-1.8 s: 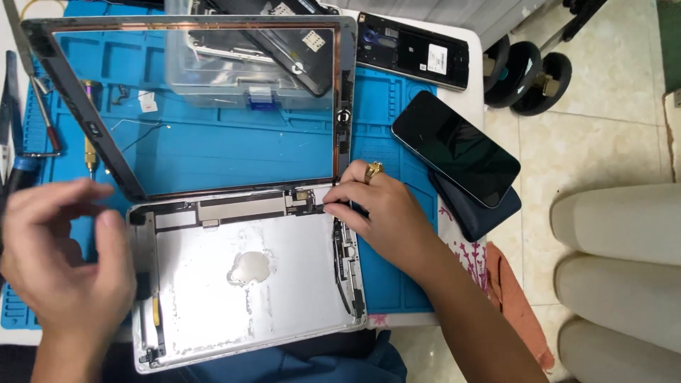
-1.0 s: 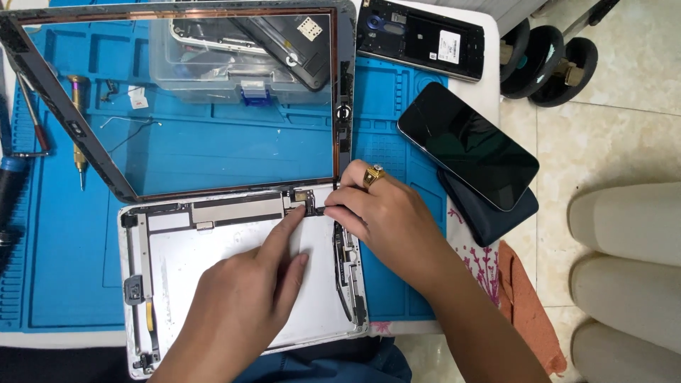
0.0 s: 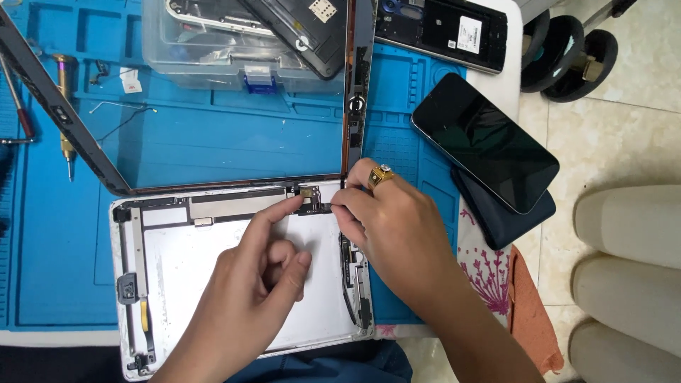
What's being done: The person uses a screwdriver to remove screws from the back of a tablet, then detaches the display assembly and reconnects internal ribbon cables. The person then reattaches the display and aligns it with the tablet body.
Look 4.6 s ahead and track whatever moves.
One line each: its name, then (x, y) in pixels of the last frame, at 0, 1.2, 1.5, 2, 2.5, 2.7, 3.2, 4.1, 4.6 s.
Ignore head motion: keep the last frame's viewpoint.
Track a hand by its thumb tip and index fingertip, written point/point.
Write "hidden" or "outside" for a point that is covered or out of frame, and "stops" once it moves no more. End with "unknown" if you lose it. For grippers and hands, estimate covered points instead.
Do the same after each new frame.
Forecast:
tablet front glass with white bezel: (200, 83) (200, 83) (200, 83) (200, 83) (200, 83) (200, 83) (200, 83) (229, 91) (236, 85)
left hand: (306, 255)/(303, 201) (301, 254)/(303, 206) (300, 253)/(305, 209) (304, 253)/(311, 217) (299, 258)/(317, 205) (297, 261)/(313, 206) (237, 276)/(244, 246) (110, 211)/(112, 191) (116, 192)/(108, 178)
right hand: (337, 203)/(342, 205) (336, 200)/(338, 206) (334, 201)/(335, 204) (331, 207)/(332, 206) (331, 205)/(334, 204) (330, 205)/(332, 201) (330, 206)/(329, 209) (357, 175)/(359, 154) (362, 170)/(367, 166)

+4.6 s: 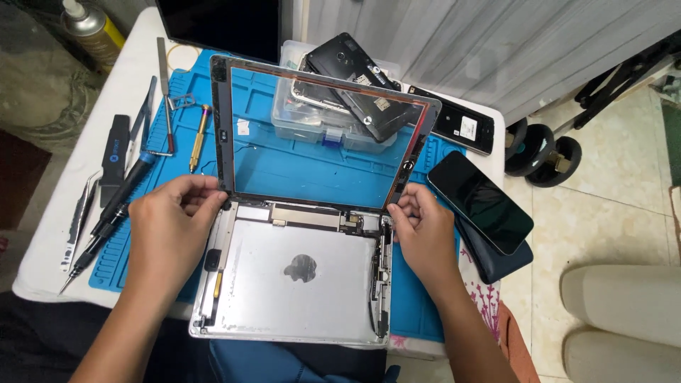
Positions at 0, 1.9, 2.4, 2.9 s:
tablet front glass with white bezel: (319, 138) (326, 120) stops
black LCD display panel: (221, 27) outside (150, 62) (85, 167)
silver tablet body: (296, 271) (292, 252) stops
left hand: (221, 196)/(219, 186) outside unknown
right hand: (392, 206)/(396, 204) (399, 201)/(423, 165) (413, 193)/(447, 163) (286, 303)/(360, 204)

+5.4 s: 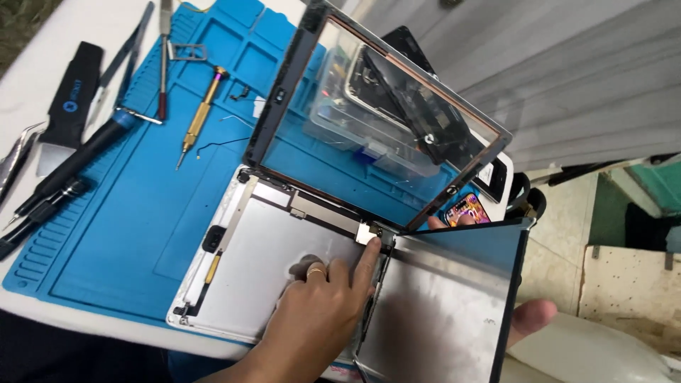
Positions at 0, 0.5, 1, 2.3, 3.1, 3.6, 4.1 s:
black LCD display panel: hidden hidden hidden (431, 304) (430, 307) (401, 333) (394, 353)
left hand: (367, 289)/(377, 241) (346, 283)/(371, 241) (345, 281)/(371, 239) (333, 283)/(367, 238) (336, 275)/(361, 238) (332, 272)/(370, 239) (330, 271)/(360, 234)

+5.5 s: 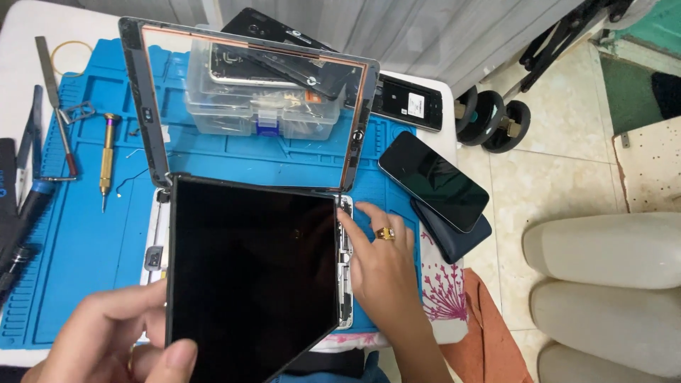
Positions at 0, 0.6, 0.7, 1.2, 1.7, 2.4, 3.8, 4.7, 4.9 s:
tablet front glass with white bezel: (253, 112) (253, 112) (253, 112) (253, 112) (253, 112) (253, 112) (259, 113) (259, 246) (251, 261)
black LCD display panel: (253, 277) (244, 260) (245, 262) (246, 265) (253, 261) (257, 263) (247, 263) stops
left hand: (191, 350)/(174, 282) (150, 280)/(154, 239) (150, 280)/(154, 238) (156, 289)/(151, 257) (155, 276)/(152, 234) (175, 256)/(170, 229) (143, 143)/(140, 112) (152, 326)/(172, 292) (171, 362)/(191, 318)
right hand: (363, 249)/(340, 211) (364, 239)/(349, 214) (364, 241)/(350, 214) (363, 240)/(351, 213) (365, 244)/(349, 213) (362, 245)/(345, 211) (355, 184)/(360, 154) (358, 227)/(331, 206) (371, 232)/(329, 213)

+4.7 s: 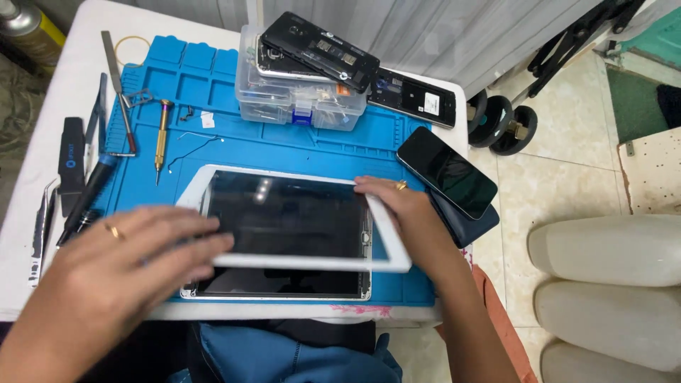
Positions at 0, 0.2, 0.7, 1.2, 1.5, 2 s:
tablet front glass with white bezel: (293, 218) (283, 234) stops
left hand: (206, 276)/(226, 246) (213, 315)/(234, 276) (238, 302)/(241, 271) (240, 300)/(232, 263) (244, 292)/(194, 213) (238, 287)/(191, 208)
right hand: (378, 209)/(354, 189) (389, 215)/(350, 196) (374, 211)/(347, 194) (326, 292)/(331, 219) (328, 306)/(331, 240) (336, 297)/(328, 247)

